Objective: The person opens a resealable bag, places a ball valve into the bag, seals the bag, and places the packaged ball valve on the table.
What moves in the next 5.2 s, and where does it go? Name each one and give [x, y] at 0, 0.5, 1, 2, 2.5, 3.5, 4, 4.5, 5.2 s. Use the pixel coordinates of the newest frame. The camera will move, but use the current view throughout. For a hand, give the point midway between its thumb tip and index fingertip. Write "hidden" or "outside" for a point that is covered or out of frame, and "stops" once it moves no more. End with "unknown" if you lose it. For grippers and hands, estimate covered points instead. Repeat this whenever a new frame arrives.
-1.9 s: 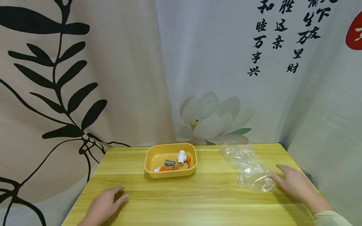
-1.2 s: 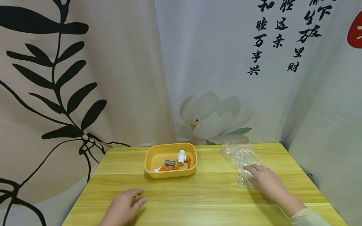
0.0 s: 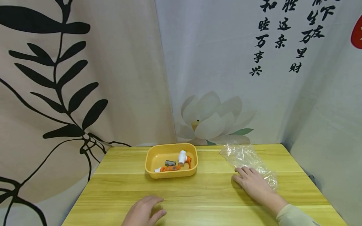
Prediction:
clear resealable plastic bag: [258, 177] [256, 177] [242, 191] [211, 185] [189, 191] [191, 203] [192, 206] stops
left hand: [163, 206] [164, 209] [168, 209] [174, 208] [184, 200] [178, 209] [177, 205] [181, 207] [183, 212]
right hand: [235, 179] [236, 182] [223, 190] [200, 185] [186, 202] [196, 215] [203, 207] [203, 205] [198, 204]

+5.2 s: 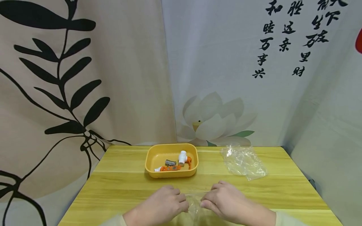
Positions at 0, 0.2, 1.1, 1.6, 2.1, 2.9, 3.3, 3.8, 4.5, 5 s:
clear resealable plastic bag: [193, 207] [196, 208] [198, 203] [202, 203] [199, 207] [203, 208] [209, 198] stops
left hand: [183, 212] [183, 211] [189, 205] [192, 209] [189, 206] [191, 201] [186, 189] [173, 166] [179, 165] [179, 166]
right hand: [198, 205] [199, 201] [210, 197] [216, 196] [210, 199] [218, 197] [222, 190] [225, 190] [225, 193] [224, 194]

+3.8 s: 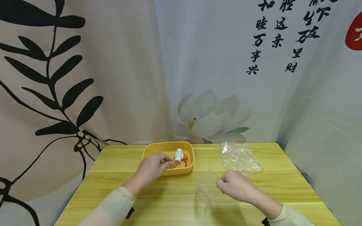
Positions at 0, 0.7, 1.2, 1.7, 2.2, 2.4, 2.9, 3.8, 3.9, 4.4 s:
white ball valve with orange handle: [173, 165] hidden hidden hidden hidden [161, 165] [154, 165] stops
left hand: [169, 164] [175, 163] [175, 164] [175, 165] [169, 163] [164, 164] [155, 159] [142, 164] [144, 164] [144, 170]

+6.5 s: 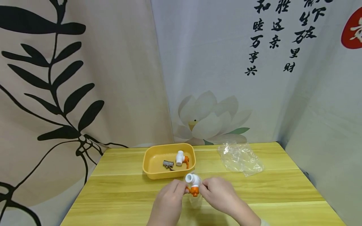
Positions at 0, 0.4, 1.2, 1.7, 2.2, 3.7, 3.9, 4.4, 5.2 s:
clear resealable plastic bag: [196, 195] [193, 196] [191, 201] [191, 202] [194, 199] [192, 195] stops
white ball valve with orange handle: [193, 185] [192, 191] [190, 198] [190, 201] [194, 201] [191, 199] [190, 199] [195, 199] [194, 198]
left hand: [185, 187] [186, 188] [183, 196] [183, 197] [187, 194] [180, 189] [178, 188] [174, 185] [176, 181]
right hand: [201, 190] [196, 193] [193, 196] [195, 194] [193, 187] [199, 183] [199, 185] [195, 183] [200, 181]

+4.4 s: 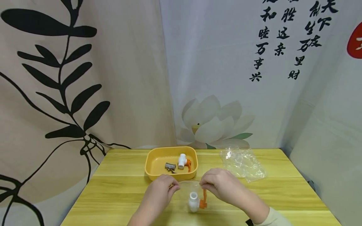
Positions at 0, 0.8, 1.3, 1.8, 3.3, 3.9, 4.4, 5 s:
left hand: [176, 187] [178, 183] [177, 184] [178, 182] [184, 188] [184, 189] [187, 190] [189, 191]

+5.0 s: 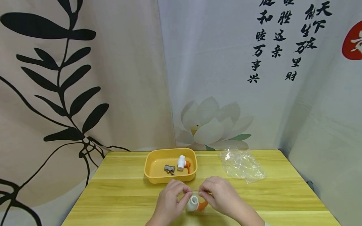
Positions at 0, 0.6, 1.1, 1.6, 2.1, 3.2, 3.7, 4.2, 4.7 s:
white ball valve with orange handle: [196, 204] [197, 205] [196, 204] [195, 204] [195, 205] [200, 207] [201, 207] [199, 207] [205, 205]
left hand: [188, 193] [192, 194] [186, 192] [183, 191] [182, 192] [181, 190] [181, 191] [178, 191] [177, 196]
right hand: [195, 193] [193, 195] [197, 193] [199, 192] [197, 195] [205, 193] [204, 190] [199, 198] [206, 193]

